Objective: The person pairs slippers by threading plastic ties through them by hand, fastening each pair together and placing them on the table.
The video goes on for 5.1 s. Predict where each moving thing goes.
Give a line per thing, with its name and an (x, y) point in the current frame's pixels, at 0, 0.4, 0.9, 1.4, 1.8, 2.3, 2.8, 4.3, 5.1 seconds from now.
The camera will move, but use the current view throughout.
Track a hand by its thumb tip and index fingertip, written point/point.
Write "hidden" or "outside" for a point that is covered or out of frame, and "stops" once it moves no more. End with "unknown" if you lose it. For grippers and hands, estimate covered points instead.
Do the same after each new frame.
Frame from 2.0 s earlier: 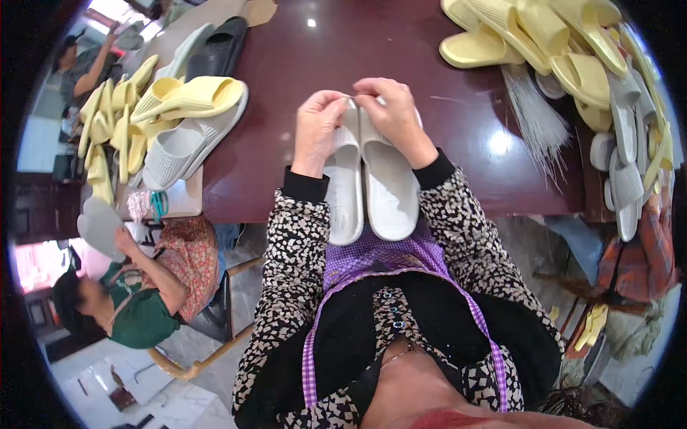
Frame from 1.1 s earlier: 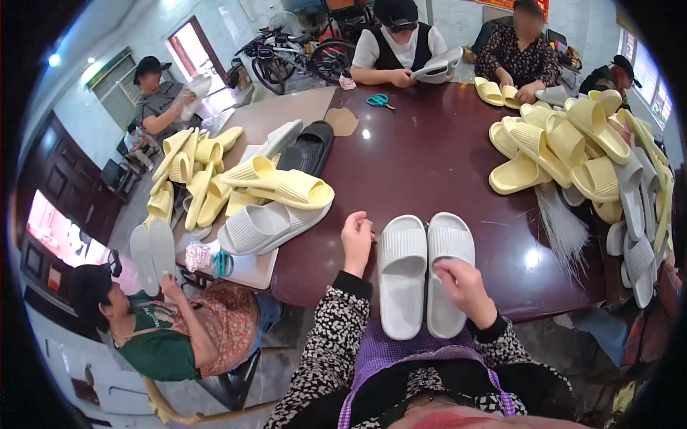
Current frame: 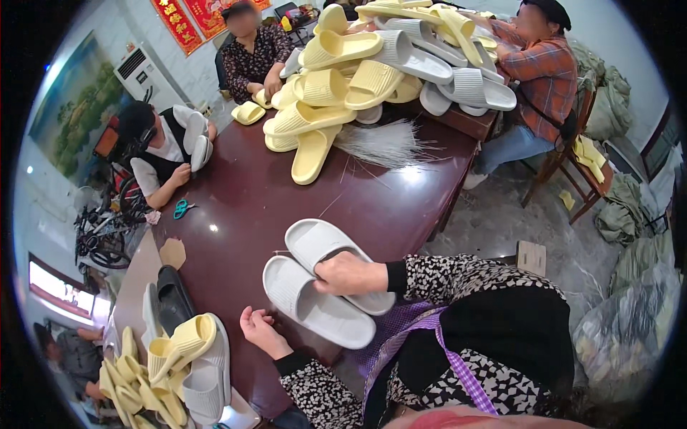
light gray slipper: (315, 305) (349, 247) (383, 166) (392, 117) outside (422, 3) hidden hidden hidden
light gray slipper: (335, 257) (361, 195) (397, 107) (403, 55) outside (441, 2) hidden hidden hidden
yellow slipper: (190, 341) (190, 341) (190, 341) (190, 341) (190, 341) (190, 341) (190, 341) (225, 346) (334, 294)
yellow slipper: (161, 358) (161, 358) (161, 358) (161, 358) (161, 358) (161, 358) (161, 358) (183, 336) (287, 246)
right hand: (319, 284)/(329, 276) (355, 220)/(361, 216) (396, 141)/(408, 137) (413, 80)/(413, 77) (417, 23)/(417, 12) (443, 43)/(443, 30) (350, 174)/(338, 167) (320, 273)/(312, 273) (309, 247)/(297, 236)

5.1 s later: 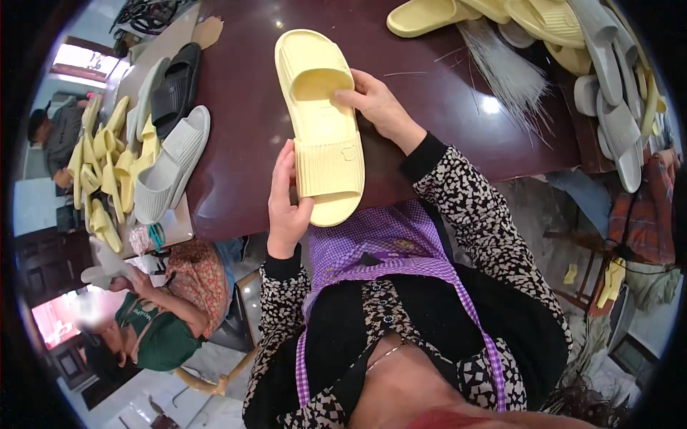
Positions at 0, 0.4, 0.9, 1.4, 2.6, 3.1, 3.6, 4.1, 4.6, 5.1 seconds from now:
yellow slipper: (327, 163) (340, 146) (313, 130) (311, 141) (293, 134) (292, 127) stops
yellow slipper: (313, 77) (334, 61) (352, 54) (385, 55) (333, 101) stops
thin plastic tie: hidden hidden hidden hidden hidden (449, 52) (447, 55) (449, 62) (467, 100) (522, 103)
left hand: (307, 189)/(291, 150) (335, 199)/(320, 173) (292, 177)/(283, 157) (266, 169)/(256, 147) (264, 69)/(264, 65) (239, 71)/(242, 66) (237, 80)/(239, 75) (230, 86)/(232, 79) (360, 118)/(366, 97) (363, 162)/(368, 157)
right hand: (336, 94)/(333, 73) (357, 74)/(355, 62) (366, 70)/(361, 62) (409, 51)/(402, 42) (369, 61)/(366, 48) (462, 66)/(456, 59) (457, 65)/(452, 62) (458, 78)/(451, 72) (439, 107)/(427, 99) (477, 115)/(458, 97)

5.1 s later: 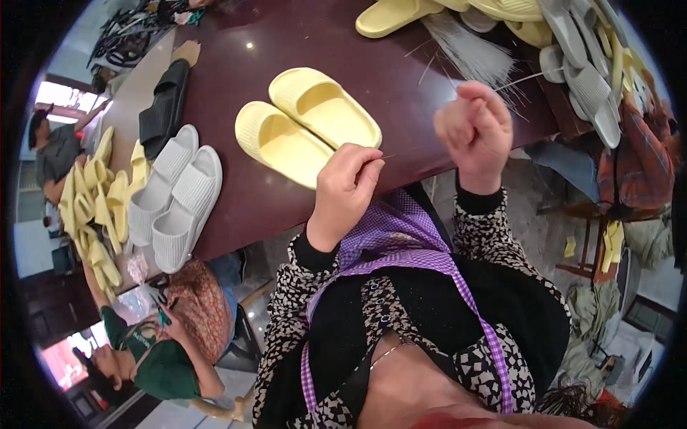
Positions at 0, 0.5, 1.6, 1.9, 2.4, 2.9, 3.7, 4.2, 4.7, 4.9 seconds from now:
thin plastic tie: (513, 83) (380, 182) (302, 135) (270, 137) (282, 84) (231, 120) (272, 83) (293, 72) (288, 90) (288, 91)
left hand: (375, 163)/(378, 156) (353, 195)/(350, 194) (295, 157)/(293, 165) (271, 158)/(270, 165) (286, 153)/(286, 153) (289, 153)/(287, 152) (279, 106)/(278, 99) (285, 98)/(289, 95) (279, 94)/(283, 92) (279, 94)/(283, 92)
right hand: (478, 100)/(459, 86) (380, 128)/(381, 120) (328, 112)/(316, 103) (288, 101)/(280, 92) (293, 83)/(299, 77) (241, 113)/(238, 112) (281, 91)/(279, 90) (302, 84)/(298, 80) (301, 93)/(298, 92) (301, 95)/(298, 94)

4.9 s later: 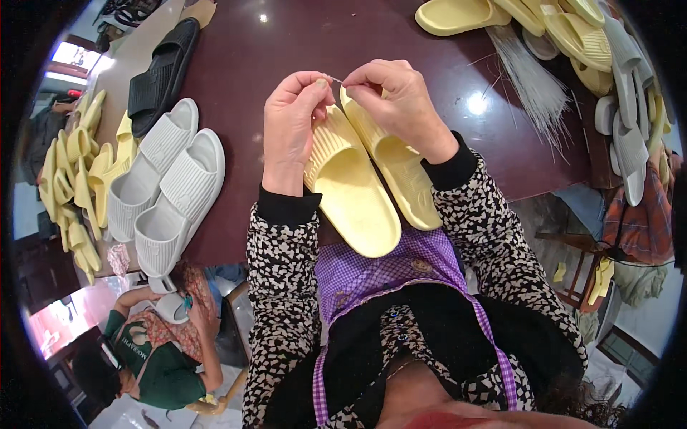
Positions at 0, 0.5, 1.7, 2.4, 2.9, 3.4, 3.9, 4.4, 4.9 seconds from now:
yellow slipper: (349, 182) (349, 182) (349, 182) (343, 161) (430, 100) hidden hidden hidden hidden
yellow slipper: (398, 165) (398, 165) (398, 165) (409, 128) (504, 51) hidden hidden hidden hidden
light gray slipper: (167, 230) (167, 230) (167, 230) (167, 230) (167, 230) (167, 230) (167, 230) (167, 230) (181, 255)
light gray slipper: (193, 177) (193, 177) (193, 177) (193, 177) (193, 177) (193, 177) (193, 177) (193, 177) (217, 202)
left hand: (322, 81)/(327, 79) (325, 84)/(328, 81) (308, 82)/(312, 80) (266, 71)/(266, 63) (261, 72)/(261, 66) (268, 79)/(269, 70) (271, 95)/(274, 85) (276, 154)/(268, 144) (176, 263)/(149, 271)
right hand: (353, 89)/(349, 86) (352, 90)/(347, 87) (368, 64)/(365, 57) (388, 165)/(405, 157) (501, 80)/(512, 88) unknown

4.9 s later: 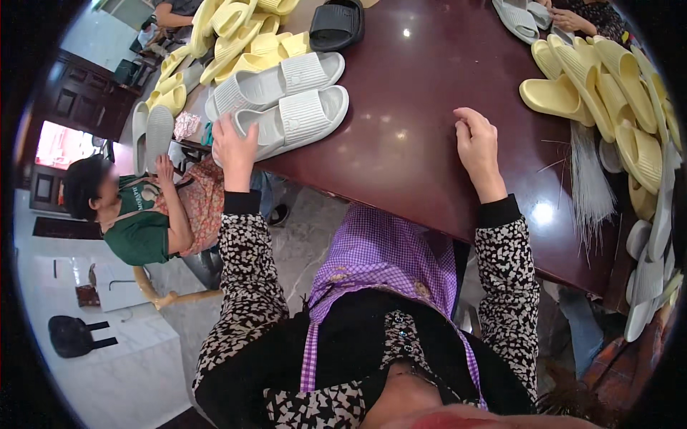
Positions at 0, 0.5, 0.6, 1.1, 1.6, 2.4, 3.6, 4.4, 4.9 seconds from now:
light gray slipper: (249, 134) (267, 122) (287, 113) (346, 91) (373, 99) (405, 91) stops
light gray slipper: (305, 117) (322, 105) (356, 104) (453, 88) (468, 115) (457, 124) stops
thin plastic tie: hidden hidden hidden hidden hidden (556, 141) (524, 180) (454, 179) (428, 143)
left hand: (251, 125)/(226, 115) (256, 121)/(229, 112) (281, 113)/(252, 101) (320, 92)/(296, 67) (388, 78)/(415, 49) (486, 134)/(500, 124) (516, 175)/(527, 161) (434, 175)/(436, 171) (417, 147)/(409, 151)
right hand: (464, 120)/(461, 110) (450, 124)/(446, 115) (441, 124)/(435, 117) (503, 92)/(491, 94) (523, 68)/(514, 74) (569, 145)/(565, 137) (538, 180)/(543, 180) (505, 160)/(505, 151) (469, 118)/(473, 117)

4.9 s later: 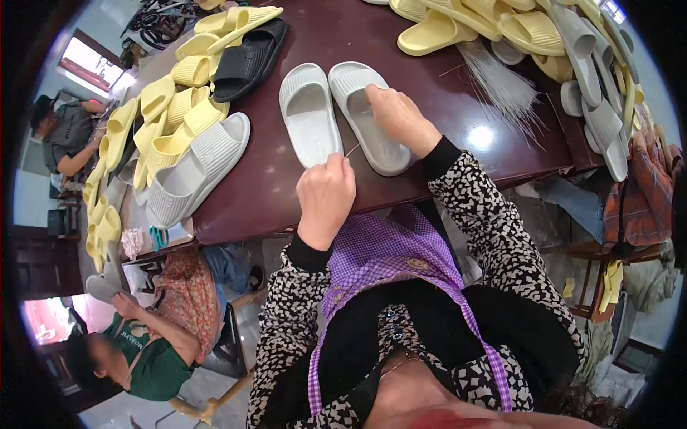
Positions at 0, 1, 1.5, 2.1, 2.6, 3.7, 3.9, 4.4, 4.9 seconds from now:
thin plastic tie: (352, 149) (350, 104) (334, 113) (319, 119) (323, 45) (278, 77) (283, 73) (297, 67) (318, 69)
left hand: (344, 160)/(339, 167) (352, 127)/(349, 131) (333, 136)/(330, 142) (304, 145)/(302, 150) (311, 101)/(312, 98) (310, 109)/(312, 106) (311, 111)/(314, 105) (296, 96)/(293, 82) (325, 86)/(330, 83)
right hand: (375, 104)/(378, 101) (351, 60)/(355, 58) (338, 60)/(338, 58) (327, 61)/(329, 61) (330, 51)/(328, 51) (285, 78)/(286, 79) (294, 73)/(294, 73) (305, 69)/(303, 73) (320, 75)/(317, 77)

